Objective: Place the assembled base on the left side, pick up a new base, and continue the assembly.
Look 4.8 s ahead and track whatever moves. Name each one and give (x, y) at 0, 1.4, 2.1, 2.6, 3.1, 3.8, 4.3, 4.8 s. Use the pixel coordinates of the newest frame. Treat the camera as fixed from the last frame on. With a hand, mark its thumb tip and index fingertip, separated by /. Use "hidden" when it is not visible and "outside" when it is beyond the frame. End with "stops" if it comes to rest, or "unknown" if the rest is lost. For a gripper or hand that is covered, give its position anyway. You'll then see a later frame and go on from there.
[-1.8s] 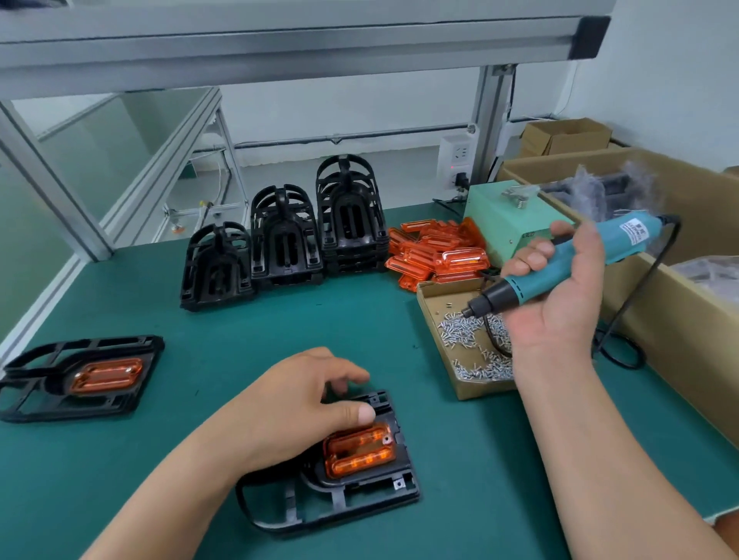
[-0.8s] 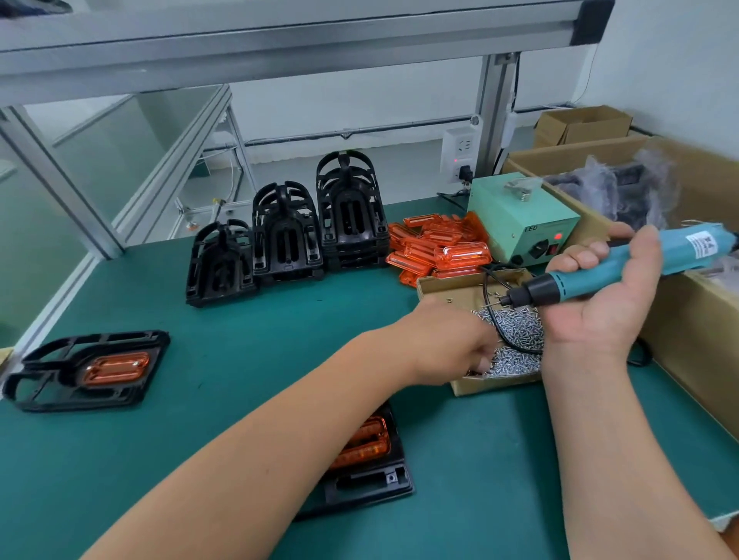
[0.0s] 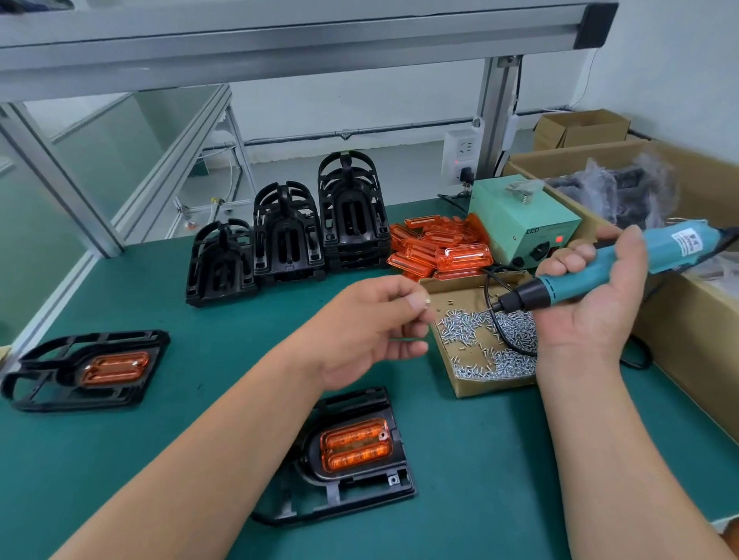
teal electric screwdriver: (610, 268) (448, 267) (443, 267) (440, 268) (442, 267) (440, 268) (441, 264) (439, 271)
small silver screw: (428, 301) (341, 357) (341, 360) (340, 361) (337, 359) (338, 357) stops
left hand: (425, 304)/(426, 312) (332, 364)/(342, 358) (335, 365)/(341, 361) (335, 366)/(341, 359) (332, 367)/(339, 357) (334, 369)/(339, 357) (333, 358)/(338, 359) (336, 363)/(337, 360)
right hand: (617, 227)/(596, 237) (442, 230)/(427, 242) (432, 233)/(417, 244) (429, 236)/(414, 246) (432, 234)/(419, 245) (433, 231)/(417, 244) (429, 233)/(416, 240) (436, 235)/(420, 249)

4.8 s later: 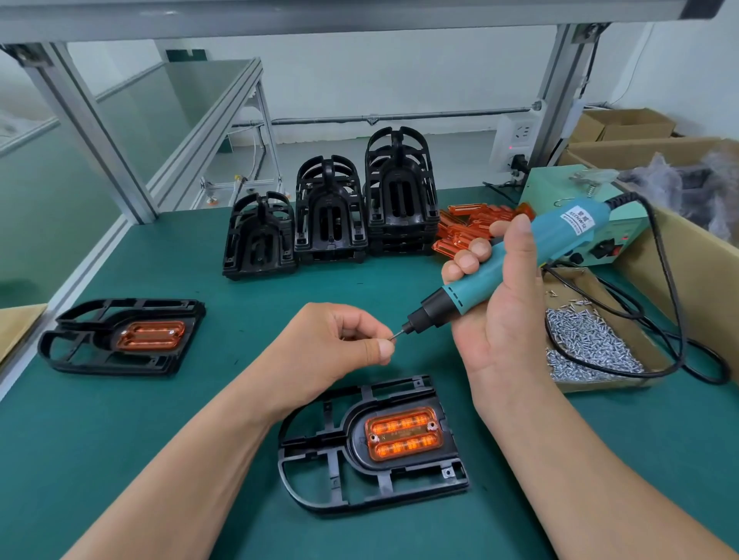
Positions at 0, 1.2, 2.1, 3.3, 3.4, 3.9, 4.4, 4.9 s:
teal electric screwdriver: (510, 259) (518, 259) (523, 259) (488, 265) (486, 266) (400, 287) (419, 284) (468, 258)
small silver screw: (391, 339) (391, 342) (395, 351) (433, 424) stops
left hand: (385, 350)/(388, 347) (389, 351)/(393, 343) (396, 367)/(404, 329) (412, 415)/(388, 380) (413, 416)/(387, 381) (416, 418)/(402, 397) (416, 416)/(399, 389) (412, 416)/(381, 387)
right hand: (511, 219)/(490, 233) (515, 219)/(494, 234) (515, 220)/(499, 233) (449, 264)/(435, 271) (443, 268)/(431, 276) (352, 334)/(361, 334) (367, 338)/(389, 345) (412, 278)/(395, 273)

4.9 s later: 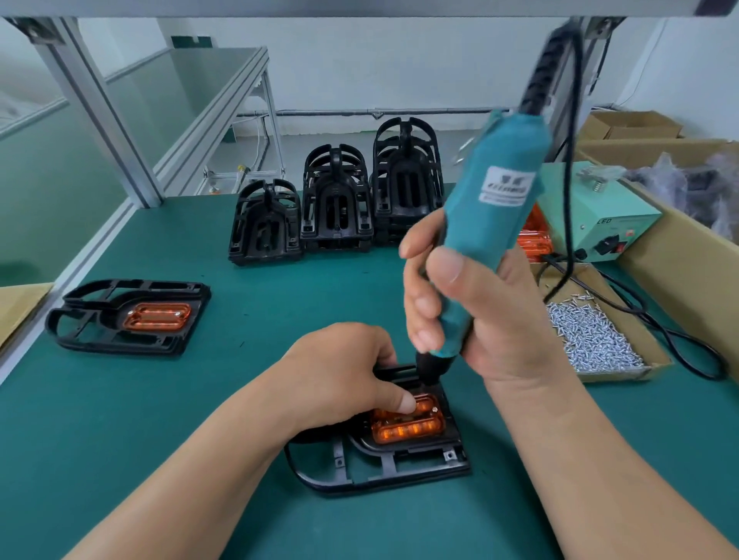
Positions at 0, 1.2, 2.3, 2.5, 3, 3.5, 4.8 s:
teal electric screwdriver: (480, 240) (526, 249) (526, 245) (525, 245) (523, 240) (517, 240) (514, 257)
left hand: (415, 400)/(385, 372) (356, 318)/(375, 306) (387, 339)/(392, 330) (389, 341)/(393, 330) (388, 337)/(392, 329) (379, 337)/(385, 337) (373, 312)/(380, 331)
right hand: (425, 258)/(406, 255) (512, 216)/(502, 226) (527, 203)/(504, 216) (523, 203)/(499, 218) (516, 205)/(495, 216) (504, 208)/(490, 219) (524, 212)/(494, 231)

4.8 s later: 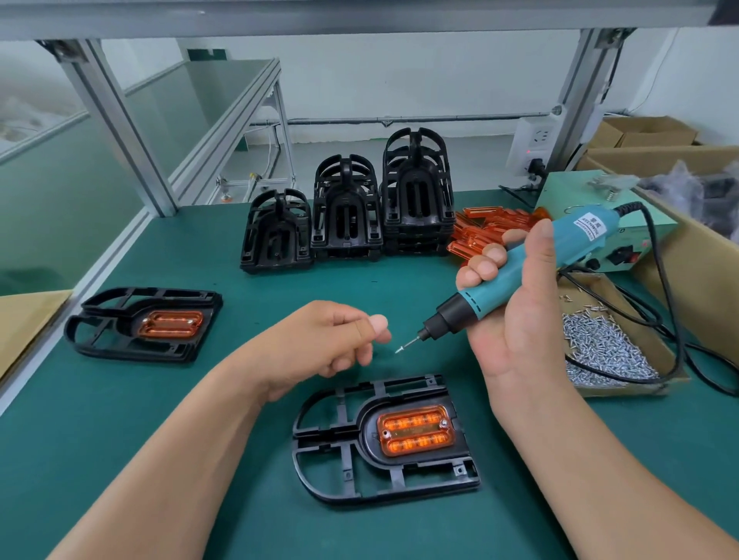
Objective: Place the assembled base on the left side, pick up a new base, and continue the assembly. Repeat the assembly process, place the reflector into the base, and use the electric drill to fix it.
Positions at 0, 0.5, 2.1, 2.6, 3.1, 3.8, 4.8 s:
teal electric screwdriver: (524, 268) (479, 274) hidden hidden (485, 243) (530, 253) (521, 255)
black plastic base with orange reflector: (386, 440) (386, 440) (386, 440) (386, 440) (389, 444) (307, 365) (133, 323)
small silver screw: (400, 350) (390, 423) hidden hidden (389, 434) hidden hidden
left hand: (382, 323)/(389, 341) (383, 388)/(384, 383) unknown
right hand: (534, 224)/(504, 242) (451, 253)/(428, 263) unknown

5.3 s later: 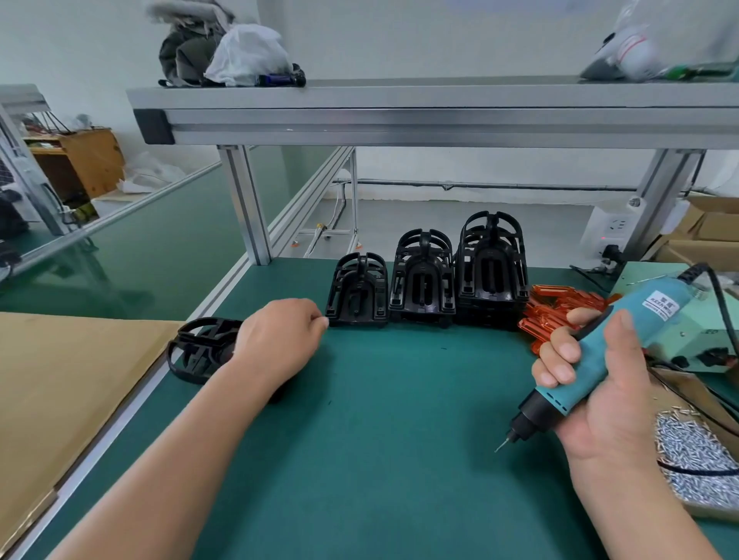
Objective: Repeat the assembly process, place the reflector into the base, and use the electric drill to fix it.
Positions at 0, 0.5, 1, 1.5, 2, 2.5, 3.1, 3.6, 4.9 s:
teal electric screwdriver: (600, 352) (605, 352) (605, 354) (615, 353) (621, 350) (621, 354) (637, 352) (700, 358) outside
black plastic base: (358, 288) (360, 288) (355, 283) (390, 361) (437, 423) (458, 453) (458, 453) (457, 469) (468, 466)
left hand: (319, 315)/(315, 324) (333, 287)/(320, 300) (320, 282)/(314, 295) (367, 370)/(349, 380) (433, 439)/(420, 470) outside (450, 372)/(464, 389) (505, 421)/(457, 415) (601, 333)/(576, 347)
right hand: (612, 310)/(574, 318) (611, 312)/(576, 317) (613, 313)/(578, 318) (620, 311)/(586, 318) (627, 310)/(590, 317) (626, 312)/(590, 319) (651, 310)/(615, 318) (734, 313)/(694, 321) outside

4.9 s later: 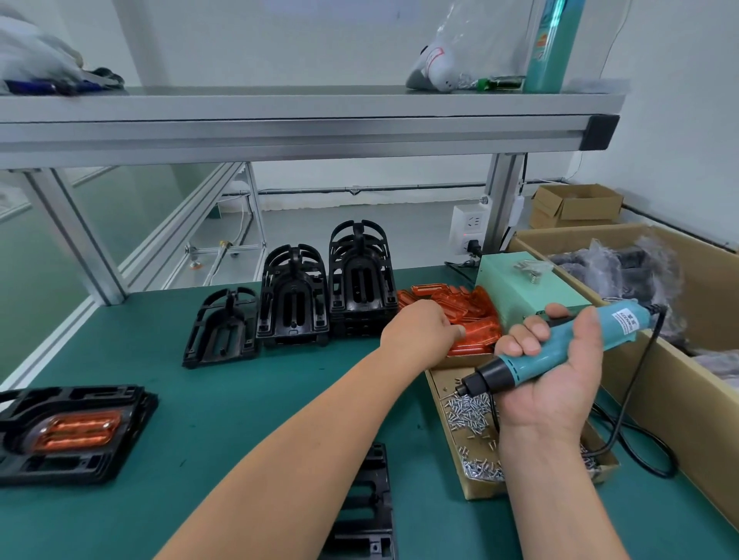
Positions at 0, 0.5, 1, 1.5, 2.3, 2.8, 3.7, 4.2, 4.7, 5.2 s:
teal electric screwdriver: (560, 345) (556, 345) (535, 343) (500, 341) (494, 344) (491, 346) (493, 346) (494, 347) (479, 354) (467, 361)
orange reflector: hidden hidden (357, 412) (328, 516) (329, 490) (339, 491) (349, 492) (335, 529) stops
left hand: (461, 326)/(439, 346) (426, 315)/(412, 338) (326, 402)/(315, 417) (304, 481)/(295, 491) (301, 454)/(293, 473) (308, 453)/(294, 480) (350, 482)/(360, 461) (308, 456)/(338, 446) (324, 456)/(339, 453) (351, 489)/(362, 476)
right hand: (579, 308)/(549, 311) (577, 306)/(548, 311) (552, 303)/(523, 310) (511, 304)/(478, 313) (502, 306)/(472, 317) (499, 306)/(467, 316) (500, 306)/(470, 317) (501, 306)/(469, 316) (494, 309)/(457, 321) (480, 316)/(444, 328)

